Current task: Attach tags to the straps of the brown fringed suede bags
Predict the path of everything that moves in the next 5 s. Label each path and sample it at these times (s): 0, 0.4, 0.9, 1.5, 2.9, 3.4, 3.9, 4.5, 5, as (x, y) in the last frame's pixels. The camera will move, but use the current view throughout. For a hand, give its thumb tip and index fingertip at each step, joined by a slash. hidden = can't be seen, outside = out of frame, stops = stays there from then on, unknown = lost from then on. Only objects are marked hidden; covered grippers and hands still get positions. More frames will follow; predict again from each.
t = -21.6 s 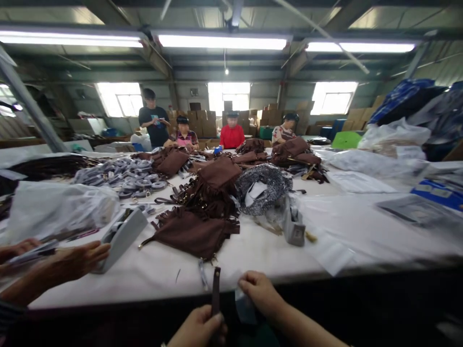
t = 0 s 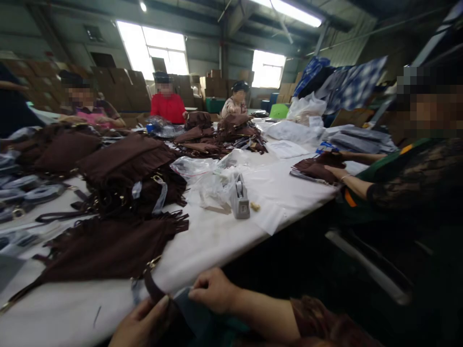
brown fringed suede bag with strap: hidden (112, 251) (122, 250) (117, 254) stops
small translucent plastic sleeve tag: (190, 307) (185, 308) (178, 321) (174, 340) (173, 346) (173, 335) (177, 333) (173, 331) (172, 336)
right hand: (191, 298)/(190, 300) (186, 298)/(192, 304) (170, 305)/(175, 316) (169, 332)/(173, 334) (167, 334)/(167, 339) (167, 326)/(168, 329) (172, 329)/(173, 325) (175, 334)/(178, 335) (170, 340)/(177, 338)

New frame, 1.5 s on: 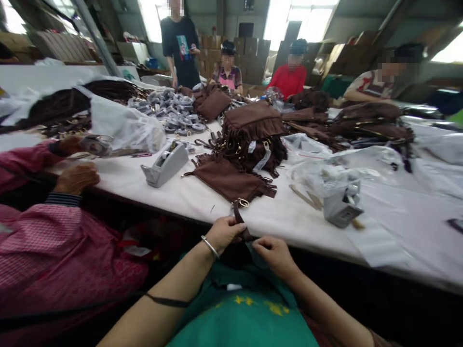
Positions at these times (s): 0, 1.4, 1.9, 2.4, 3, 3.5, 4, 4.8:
left hand: (250, 226)/(247, 226) (254, 227)/(249, 226) (256, 234)/(253, 234) (257, 234)/(253, 233) (253, 222)/(250, 222) (255, 224)/(252, 224) (254, 223)/(251, 223) (252, 222)/(250, 223)

